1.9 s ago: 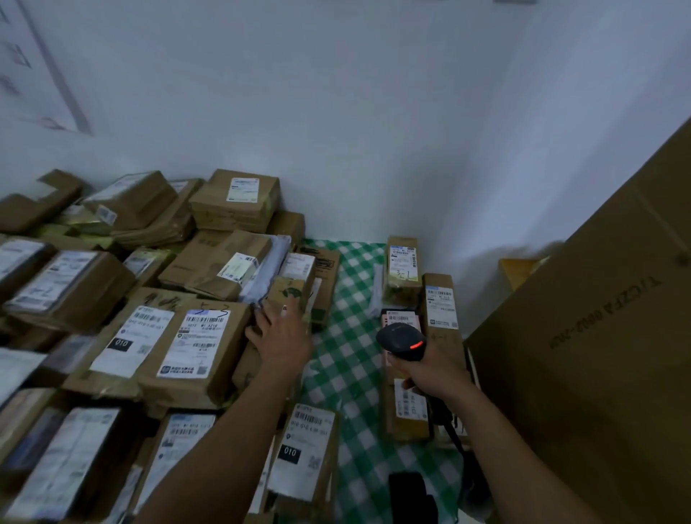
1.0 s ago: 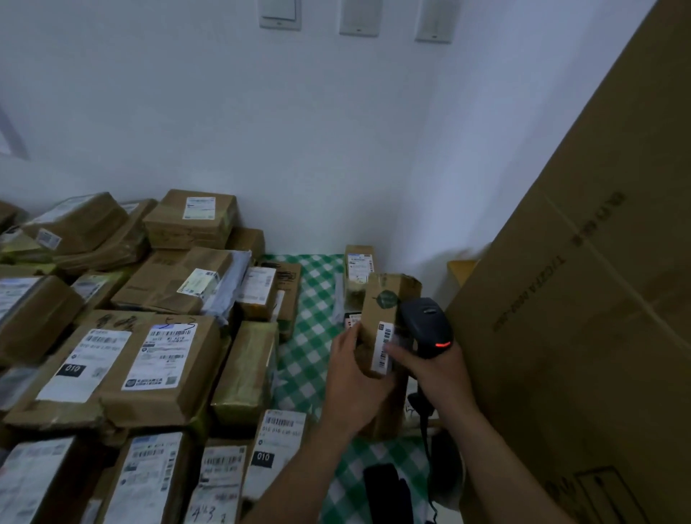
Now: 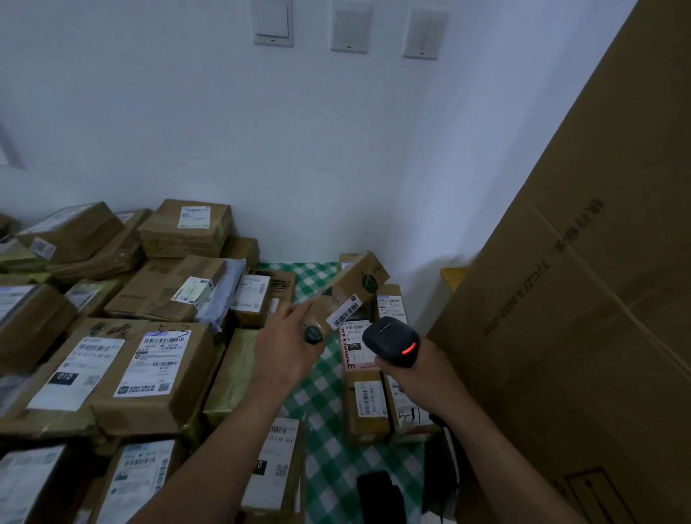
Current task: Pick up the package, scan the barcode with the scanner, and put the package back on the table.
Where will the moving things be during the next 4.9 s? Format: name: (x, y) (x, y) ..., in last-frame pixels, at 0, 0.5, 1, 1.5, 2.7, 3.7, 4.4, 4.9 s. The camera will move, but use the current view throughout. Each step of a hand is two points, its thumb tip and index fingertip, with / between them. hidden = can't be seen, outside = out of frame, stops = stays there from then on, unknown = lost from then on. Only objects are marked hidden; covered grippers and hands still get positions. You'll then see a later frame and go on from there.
black handheld barcode scanner: (391, 341) (377, 347) (398, 341) (410, 353) (333, 371) (394, 325) (365, 336) (354, 343)
long narrow cardboard box with green logos: (341, 298) (331, 303) (331, 308) (363, 335) (365, 327) stops
box wrapped in yellowish tape: (232, 375) (232, 375) (232, 375) (232, 375) (250, 365) (341, 336) (314, 320) (313, 326)
left hand: (326, 339)/(309, 297) (319, 344)/(299, 302) (339, 349)/(316, 326) (380, 349)/(362, 347) (270, 384)/(249, 362) (340, 380)/(303, 332) (308, 344)/(282, 305) (301, 348)/(278, 309)
right hand: (376, 362)/(383, 347) (362, 366)/(371, 346) (378, 357)/(386, 337) (397, 368)/(402, 354) (321, 391)/(327, 374) (371, 337)/(383, 318) (359, 363)/(359, 328) (352, 368)/(351, 338)

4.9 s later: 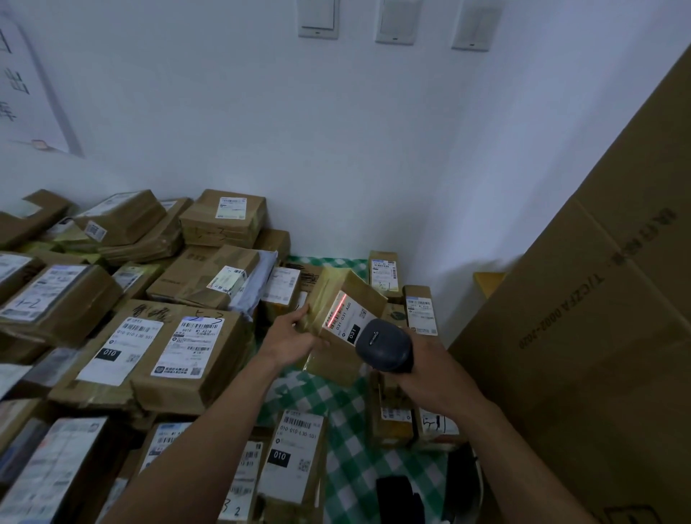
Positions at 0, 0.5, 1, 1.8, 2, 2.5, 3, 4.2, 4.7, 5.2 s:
black handheld barcode scanner: (384, 346) (384, 347) (400, 314) (394, 301) (394, 301) (385, 325) (372, 367) (385, 354) (370, 360) (368, 361)
box wrapped in yellowish tape: (342, 324) (342, 326) (332, 288) (351, 266) (354, 265) (351, 276) stops
small taped box with white 010 label: (293, 457) (293, 457) (293, 457) (293, 457) (293, 457) (293, 457) (308, 435) (327, 341) (318, 346) (316, 346)
left hand: (330, 345)/(308, 304) (328, 347)/(309, 308) (341, 294)/(312, 277) (360, 284)/(341, 260) (360, 281)/(340, 261) (341, 373)/(318, 352) (337, 407)/(312, 393) (344, 360)/(297, 328) (336, 362)/(289, 335) (334, 363)/(289, 335)
right hand: (381, 370)/(381, 340) (382, 372)/(381, 346) (390, 330)/(394, 312) (383, 311)/(390, 298) (383, 311)/(390, 300) (377, 340)/(379, 329) (359, 384)/(364, 366) (366, 370)/(376, 348) (354, 375)/(359, 371) (354, 378)/(356, 369)

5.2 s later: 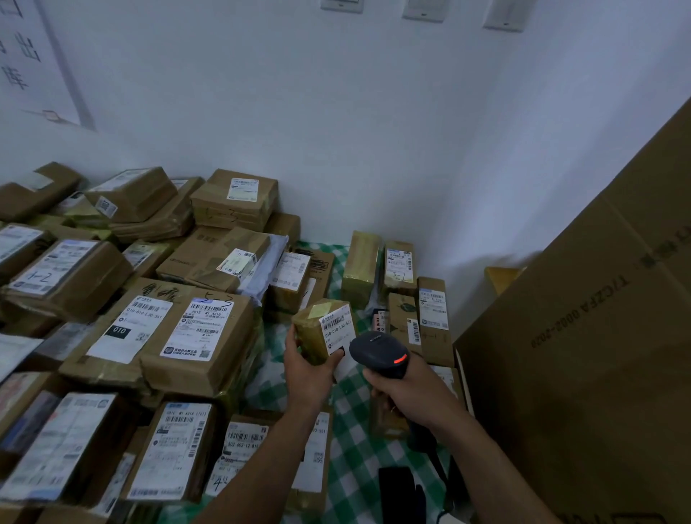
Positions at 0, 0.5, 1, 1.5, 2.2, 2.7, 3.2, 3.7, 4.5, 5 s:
black handheld barcode scanner: (379, 353) (415, 349) (404, 344) (401, 349) (380, 397) (398, 382) (416, 359) (393, 361) (370, 375) (400, 379)
small taped box with white 010 label: (326, 335) (345, 344) (356, 327) (357, 321) stops
brown box with white 010 label: (309, 458) (309, 458) (309, 458) (309, 458) (312, 456) (350, 397) (364, 376) (331, 352) (317, 358) (334, 398)
left hand: (343, 353)/(298, 322) (347, 343)/(337, 331) (357, 349)/(343, 333) (348, 365)/(333, 347) (339, 438)/(306, 391) (351, 372)/(309, 342) (350, 373)/(334, 348) (338, 362)/(296, 330) (330, 370)/(300, 341) (334, 393)/(315, 373)
right hand: (365, 370)/(366, 361) (394, 364)/(402, 349) (389, 356)/(398, 342) (386, 360)/(395, 343) (364, 415)/(372, 392) (373, 403)/(386, 375) (384, 392)/(394, 365) (373, 378)/(380, 358) (354, 393)/(358, 387) (386, 393)/(397, 368)

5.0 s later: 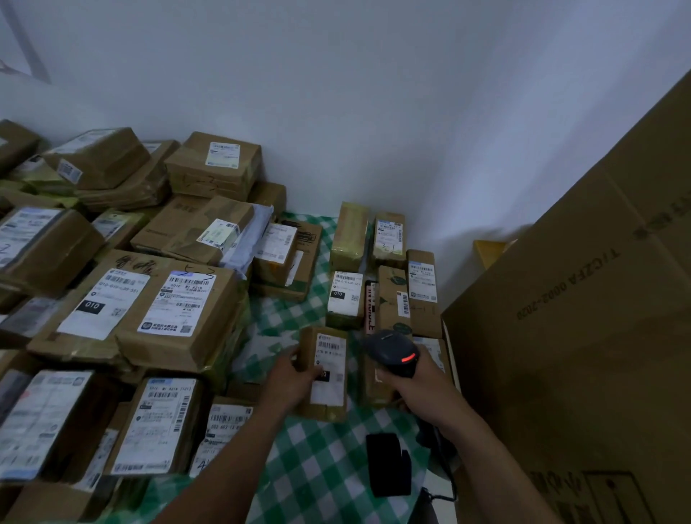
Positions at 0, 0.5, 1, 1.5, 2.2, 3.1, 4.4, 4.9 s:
black handheld barcode scanner: (390, 352) (391, 360) (331, 374) (343, 368) (404, 321) (358, 337) (399, 313) (350, 345)
brown box with white 010 label: (323, 372) (345, 358) (339, 362) stops
small box with label marked 4-3: (221, 436) (221, 436) (223, 441) (274, 399) (355, 363) (311, 314) (359, 275) (358, 278)
flat cardboard box with folded-over label: (244, 393) (244, 393) (244, 393) (244, 393) (244, 393) (244, 393) hidden (241, 429)
left hand: (322, 365)/(303, 347) (332, 361)/(328, 351) (267, 422)/(253, 401) (303, 385)/(267, 355) (346, 367)/(323, 323) (321, 328)/(280, 295) (348, 282)/(339, 276) (279, 394)/(260, 378)
right hand: (376, 366)/(387, 341) (376, 373)/(391, 348) (319, 396)/(331, 369) (324, 382)/(332, 366) (368, 350)/(378, 324) (348, 354)/(347, 355) (384, 321)/(387, 313) (337, 360)/(341, 344)

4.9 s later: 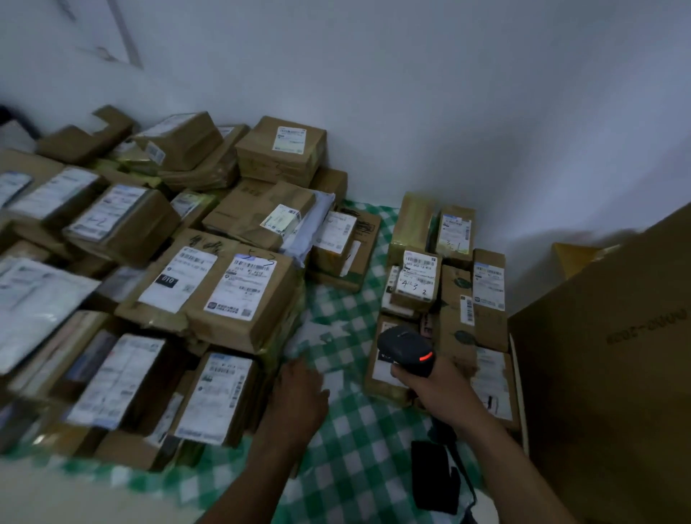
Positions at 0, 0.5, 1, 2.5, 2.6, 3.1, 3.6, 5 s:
black handheld barcode scanner: (406, 350) (387, 381) (430, 345) (492, 306) (493, 306) (441, 331) (419, 352) (439, 394)
flat cardboard box with folded-over label: (289, 416) (292, 430) (371, 398) (411, 344) (413, 353) (399, 317) (384, 317) (401, 380)
left hand: (327, 385)/(309, 367) (320, 422)/(284, 384) (386, 355)/(348, 307) (368, 341)/(339, 305) (361, 343)/(336, 318) (356, 316)/(341, 290) (346, 315)/(331, 287) (396, 407)/(382, 386)
right hand: (391, 364)/(395, 347) (372, 399)/(376, 375) (405, 358)/(412, 342) (446, 317)/(467, 304) (450, 322)/(467, 304) (423, 353)/(432, 343) (400, 374)/(412, 347) (421, 414)/(430, 385)

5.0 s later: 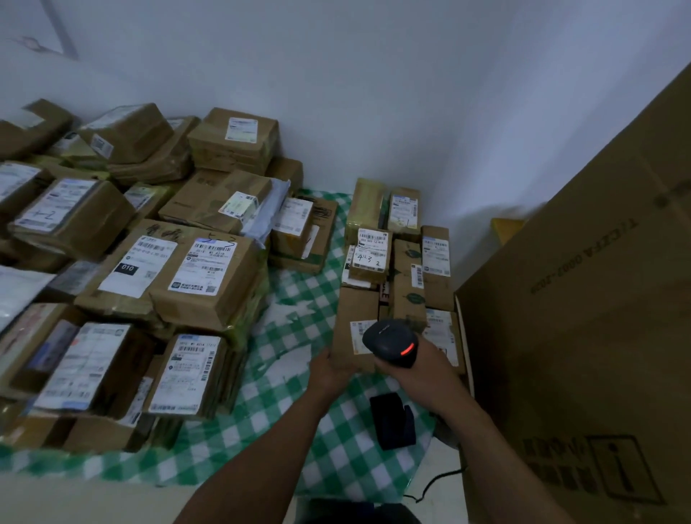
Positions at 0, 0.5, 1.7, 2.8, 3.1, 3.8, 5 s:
black handheld barcode scanner: (391, 341) (337, 334) (336, 282) (349, 294) (349, 304) (362, 321) (330, 355)
flat cardboard box with folded-over label: (355, 328) (345, 346) stops
brown box with label marked 5-3: (206, 276) (206, 276) (275, 278) (278, 254) (280, 258) (299, 343) (324, 423)
left hand: (359, 364)/(345, 350) (274, 338)/(253, 318) (298, 328)/(234, 278) (286, 275)/(253, 236) (290, 278)/(257, 239) (294, 355)/(290, 326) (255, 363)/(241, 341)
right hand: (376, 359)/(383, 336) (321, 356)/(325, 333) (294, 300)/(316, 277) (329, 313)/(338, 291) (328, 323)/(337, 299) (340, 338)/(348, 318) (316, 373)/(320, 358)

